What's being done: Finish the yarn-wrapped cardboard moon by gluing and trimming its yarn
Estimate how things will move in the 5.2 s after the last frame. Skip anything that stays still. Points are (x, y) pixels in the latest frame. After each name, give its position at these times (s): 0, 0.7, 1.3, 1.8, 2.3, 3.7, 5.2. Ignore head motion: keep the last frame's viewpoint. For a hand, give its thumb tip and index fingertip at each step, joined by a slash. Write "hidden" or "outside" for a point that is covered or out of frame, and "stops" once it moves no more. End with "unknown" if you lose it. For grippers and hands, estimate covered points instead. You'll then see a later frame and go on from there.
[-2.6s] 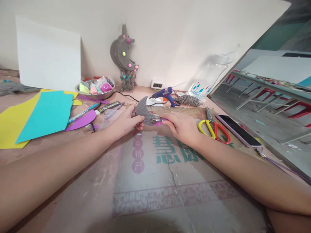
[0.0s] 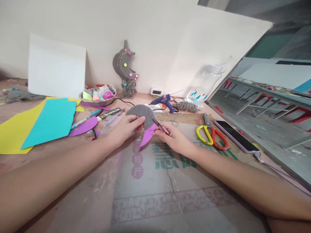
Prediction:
purple cardboard moon wrapped in gray yarn: (148, 118) (149, 120) (149, 120) (149, 119) (151, 121) (152, 122) (152, 124)
small metal thread snips: (161, 126) (165, 121) (164, 124) (169, 123) (168, 123) (165, 131) (163, 134)
left hand: (147, 117)/(143, 128) (148, 121)/(142, 131) (148, 120)/(141, 129) (148, 120)/(142, 129) (149, 123)/(144, 132) (151, 129)/(146, 135) (150, 122)/(145, 132)
right hand: (156, 131)/(156, 133) (167, 124)/(162, 118) (165, 126)/(161, 122) (167, 126)/(163, 120) (163, 127)/(162, 121) (156, 134)/(155, 137) (155, 138)/(154, 139)

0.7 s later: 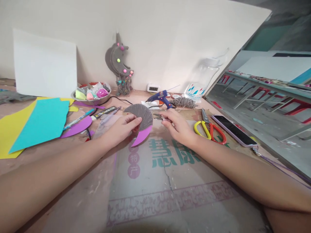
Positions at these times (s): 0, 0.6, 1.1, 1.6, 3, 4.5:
small metal thread snips: (161, 118) (161, 120) (165, 120) (164, 120) (161, 128) (160, 131)
left hand: (144, 118)/(138, 129) (143, 118)/(137, 126) (143, 117)/(137, 127) (144, 121)/(139, 130) (147, 127)/(142, 133) (145, 119)/(141, 130)
right hand: (163, 121)/(158, 115) (161, 123)/(158, 118) (163, 123)/(159, 116) (159, 124)/(158, 117) (153, 131)/(152, 134) (151, 135)/(151, 137)

